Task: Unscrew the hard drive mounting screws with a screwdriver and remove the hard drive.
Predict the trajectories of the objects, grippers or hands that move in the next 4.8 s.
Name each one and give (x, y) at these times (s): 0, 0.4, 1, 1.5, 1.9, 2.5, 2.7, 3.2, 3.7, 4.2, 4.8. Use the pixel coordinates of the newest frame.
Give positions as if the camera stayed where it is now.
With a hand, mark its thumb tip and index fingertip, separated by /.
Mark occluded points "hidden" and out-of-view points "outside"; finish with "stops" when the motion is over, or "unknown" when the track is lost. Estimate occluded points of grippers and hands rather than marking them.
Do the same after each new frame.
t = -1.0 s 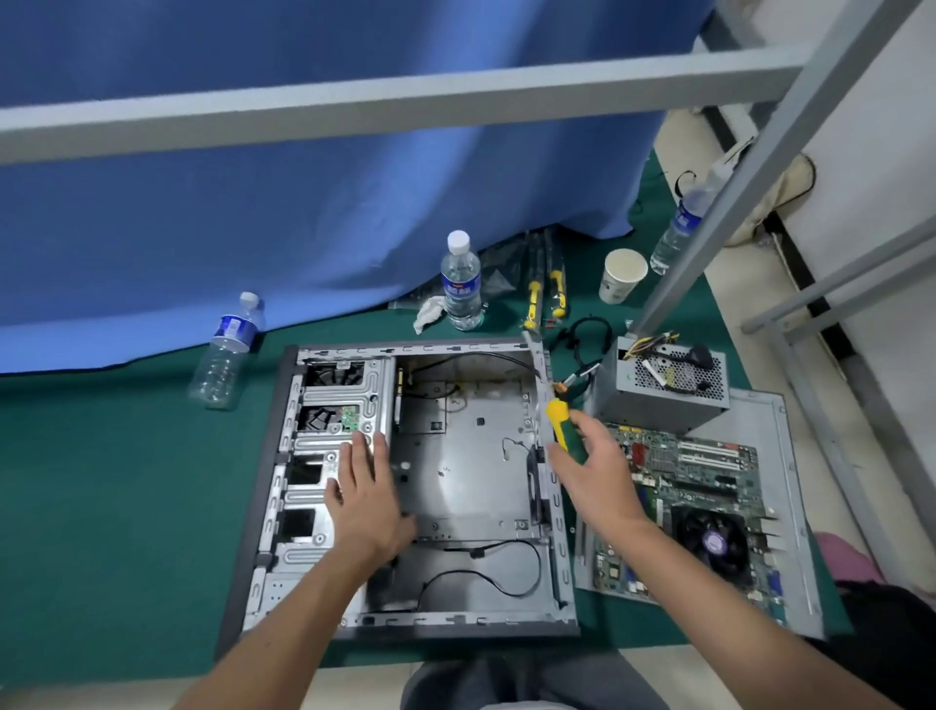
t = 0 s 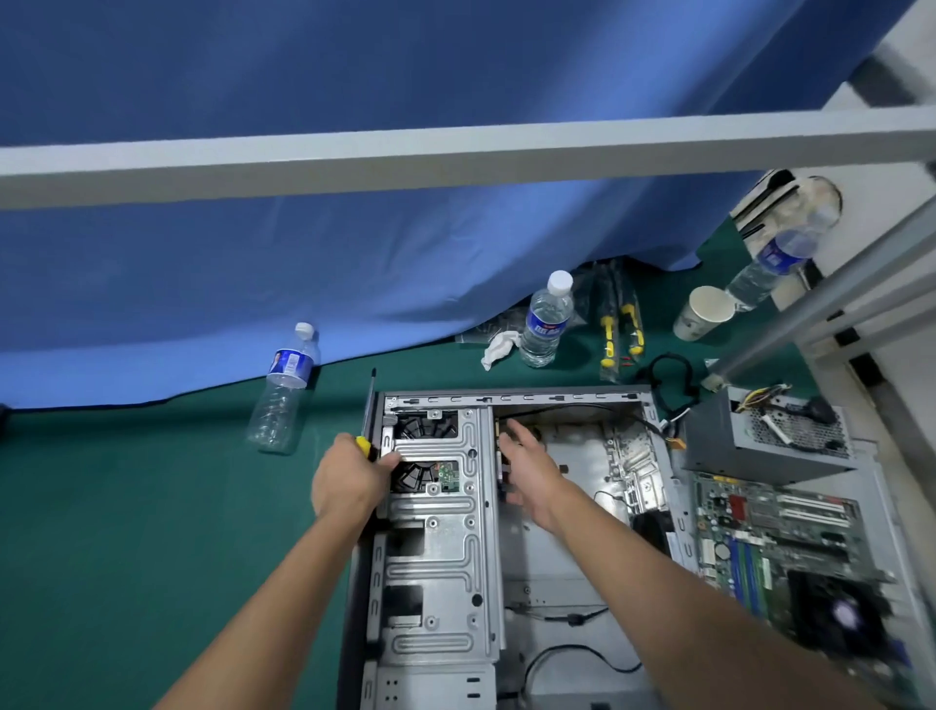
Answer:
yellow and green screwdriver: (363, 444) (368, 443) (369, 445) (416, 456) (482, 482) (658, 529) (757, 540) (763, 564) (757, 583) (775, 582) (755, 571)
black hard drive with green circuit board: (439, 454) (483, 451) (515, 449) (581, 457) (570, 479) (680, 521) (758, 532) (746, 511) (770, 520) (786, 516) (786, 516)
left hand: (394, 451)/(361, 459) (393, 451)/(365, 460) (391, 450)/(365, 461) (456, 451)/(423, 474) (520, 486)/(494, 487) (711, 531)/(650, 533) (788, 541)/(751, 546) (762, 570)/(746, 568) (753, 591)/(742, 587) (776, 594)/(750, 574) (698, 565)/(690, 495)
right hand: (499, 435)/(503, 421) (532, 426)/(534, 413) (562, 428)/(570, 406) (646, 445)/(656, 418) (606, 467)/(637, 425) (689, 609)/(668, 451) (766, 617)/(740, 457) (774, 568)/(752, 461) (766, 566)/(754, 469) (793, 550)/(772, 516) (740, 605)/(742, 589)

